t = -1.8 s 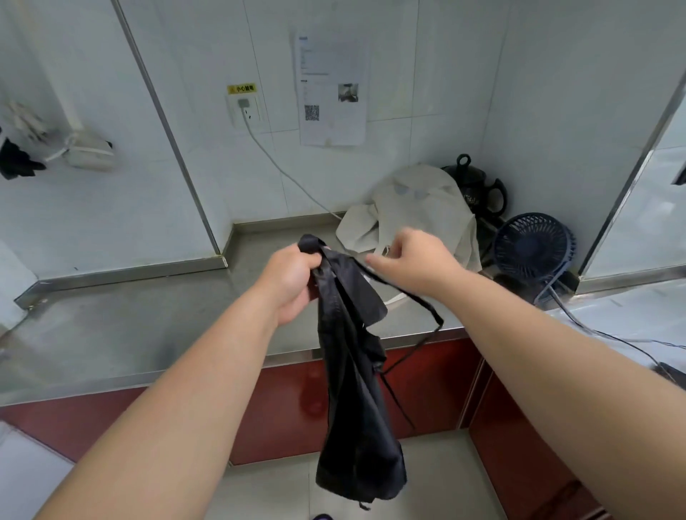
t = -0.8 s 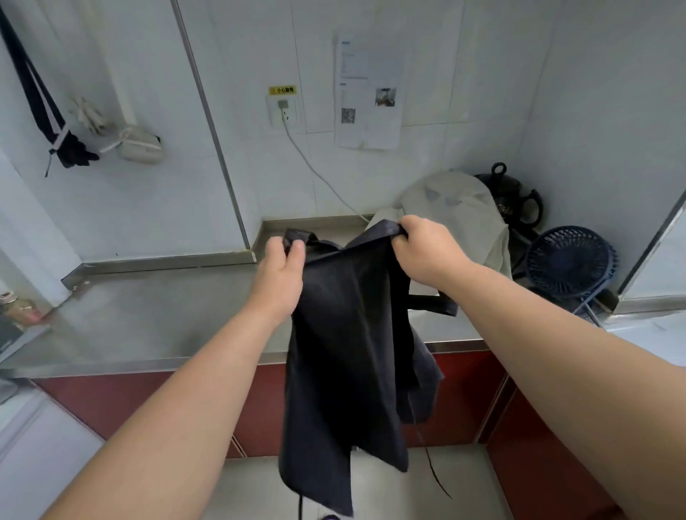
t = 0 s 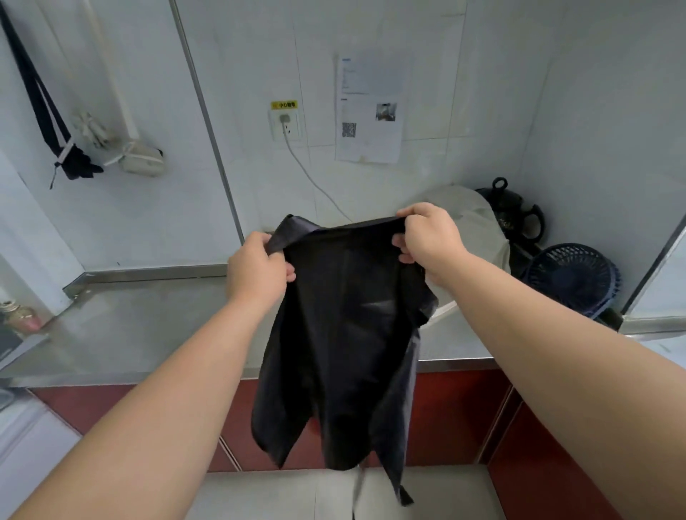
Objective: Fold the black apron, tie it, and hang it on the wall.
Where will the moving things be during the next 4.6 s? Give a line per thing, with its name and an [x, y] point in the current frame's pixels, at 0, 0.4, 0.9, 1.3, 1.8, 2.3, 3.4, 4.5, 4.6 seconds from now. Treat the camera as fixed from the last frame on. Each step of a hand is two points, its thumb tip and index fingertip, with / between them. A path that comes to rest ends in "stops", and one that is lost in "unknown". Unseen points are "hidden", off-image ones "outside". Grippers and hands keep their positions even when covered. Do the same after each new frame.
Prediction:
black apron: [343, 338] [327, 299] [315, 269] [306, 267] [299, 304] [316, 304] [319, 304] [314, 303] [318, 295]
left hand: [269, 250]/[281, 248] [262, 202]/[256, 174] [273, 204]/[273, 187] [278, 214]/[272, 205] [257, 302]/[258, 294] [311, 283]/[305, 281] [325, 299]/[322, 278] [330, 288]/[341, 285] [345, 297]/[352, 294]
right hand: [416, 228]/[394, 218] [371, 179]/[373, 158] [334, 183]/[338, 173] [308, 205]/[325, 186] [291, 291]/[295, 283] [367, 296]/[370, 284] [367, 273]/[374, 277] [397, 246]/[412, 238] [408, 258]/[430, 244]

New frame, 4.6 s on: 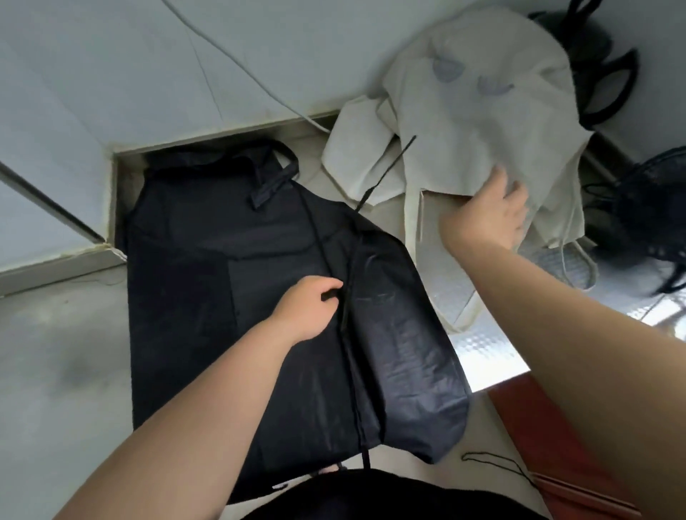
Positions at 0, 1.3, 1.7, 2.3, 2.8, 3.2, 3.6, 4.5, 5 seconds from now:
black apron: [284, 306] [308, 339] [285, 356] [246, 364] [247, 331] [244, 311] [240, 305] [258, 316] [255, 305]
left hand: [335, 294]/[343, 278] [384, 393]/[352, 338] [389, 380]/[378, 374] [25, 429]/[52, 406] [202, 337]/[205, 320] [216, 289]/[202, 265] [160, 268]/[169, 248] [247, 311]/[249, 282] [321, 298]/[349, 287]
right hand: [450, 208]/[490, 172] [446, 355]/[443, 343] [399, 389]/[403, 403] [272, 421]/[277, 404] [297, 312]/[306, 287] [256, 282]/[270, 247] [245, 290]/[258, 248] [324, 279]/[334, 255] [352, 349]/[363, 364]

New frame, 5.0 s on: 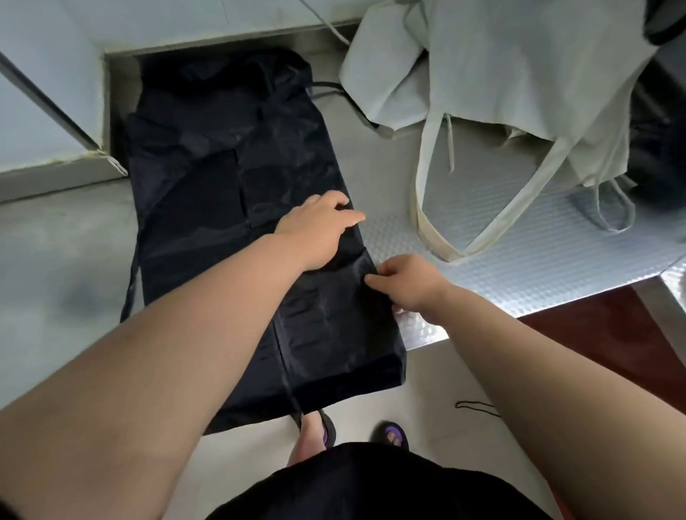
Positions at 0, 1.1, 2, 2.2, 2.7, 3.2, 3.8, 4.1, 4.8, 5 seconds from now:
black apron: [263, 225] [256, 220] [259, 212] [255, 205] [255, 210] [256, 220] [254, 225] [260, 216] [255, 247] [255, 236]
left hand: [333, 224]/[363, 214] [210, 169]/[212, 153] [248, 163]/[244, 152] [247, 164]/[233, 153] [234, 165]/[228, 165] [178, 162]/[171, 148] [220, 226]/[197, 191] [221, 194]/[199, 164] [239, 353]/[214, 314] [237, 330]/[211, 292]
right hand: [366, 276]/[377, 291] [293, 145]/[299, 139] [293, 113]/[296, 123] [280, 83]/[283, 91] [296, 60]/[286, 64] [340, 111]/[342, 119] [259, 217]/[264, 176] [255, 180]/[272, 151] [313, 326]/[316, 278] [307, 306]/[312, 260]

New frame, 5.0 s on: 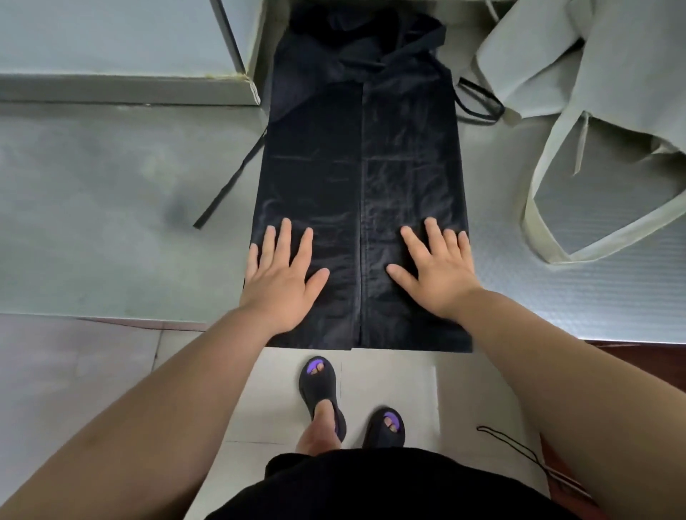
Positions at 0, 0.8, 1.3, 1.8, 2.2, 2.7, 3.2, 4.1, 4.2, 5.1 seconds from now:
black apron: [361, 182] [363, 170] [360, 167] [362, 174] [361, 177] [360, 157] [360, 158] [362, 163] [364, 161] [359, 156]
left hand: [321, 264]/[305, 224] [324, 312]/[320, 296] [329, 294]/[325, 296] [336, 347]/[346, 295] [338, 316]/[348, 298] [339, 263]/[327, 263] [338, 278]/[351, 267] [352, 280]/[344, 271] [325, 283]/[329, 269] [340, 301]/[332, 258]
right hand: [389, 262]/[403, 223] [387, 308]/[394, 304] [387, 304]/[379, 299] [373, 338]/[371, 280] [378, 314]/[368, 296] [380, 266]/[388, 269] [421, 282]/[417, 275] [376, 278]/[375, 262] [373, 275]/[377, 263] [380, 290]/[382, 251]

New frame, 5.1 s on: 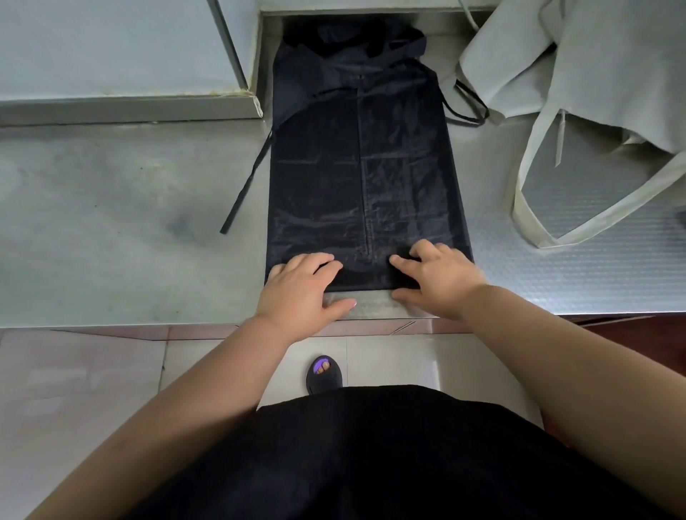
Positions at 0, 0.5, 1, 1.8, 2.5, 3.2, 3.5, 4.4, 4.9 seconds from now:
black apron: [362, 161] [362, 151] [360, 144] [365, 140] [363, 122] [363, 119] [363, 110] [361, 121] [361, 146]
left hand: [353, 296]/[342, 257] [300, 264]/[336, 244] [274, 228]/[275, 231] [321, 251]/[310, 232] [281, 202]/[282, 206] [320, 223]/[308, 201] [292, 192]/[302, 188] [318, 212]/[313, 201] [287, 206]/[275, 210]
right hand: [389, 283]/[387, 247] [422, 267]/[400, 255] [443, 227]/[451, 226] [410, 246]/[410, 218] [440, 201]/[443, 195] [414, 212]/[415, 186] [413, 200]/[422, 187] [414, 200]/[421, 189] [430, 211]/[439, 200]

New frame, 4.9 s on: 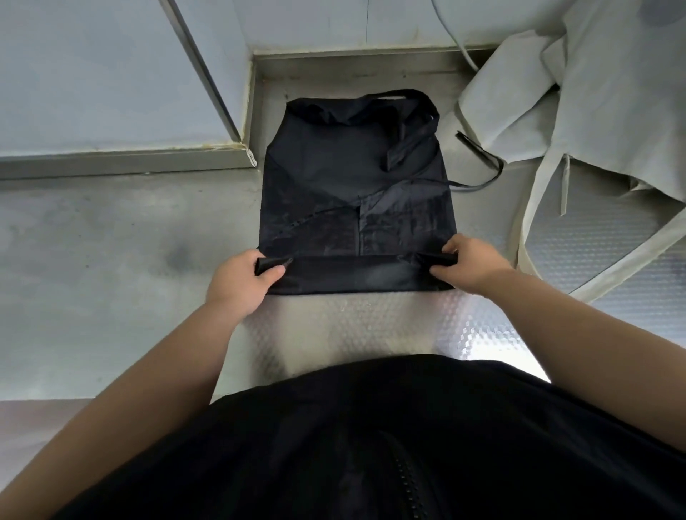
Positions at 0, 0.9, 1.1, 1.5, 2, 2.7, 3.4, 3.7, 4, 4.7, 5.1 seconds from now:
black apron: [357, 202] [360, 214] [360, 214] [360, 215] [357, 211] [358, 214] [353, 212] [353, 197] [353, 197] [353, 203] [357, 243]
left hand: [282, 264]/[270, 266] [285, 268]/[291, 266] [262, 266]/[279, 246] [277, 279]/[296, 259] [312, 269]/[350, 237] [265, 252]/[255, 241] [311, 303]/[307, 261] [287, 245]/[279, 234] [283, 229]/[268, 248] [320, 274]/[316, 241] [310, 261]/[292, 262]
right hand: [430, 268]/[439, 253] [424, 269]/[430, 266] [439, 256]/[438, 247] [411, 263]/[406, 257] [404, 201]/[408, 200] [441, 244]/[454, 236] [410, 282]/[416, 260] [415, 238]/[428, 230] [420, 219]/[431, 222] [390, 252]/[404, 243] [412, 266]/[406, 248]

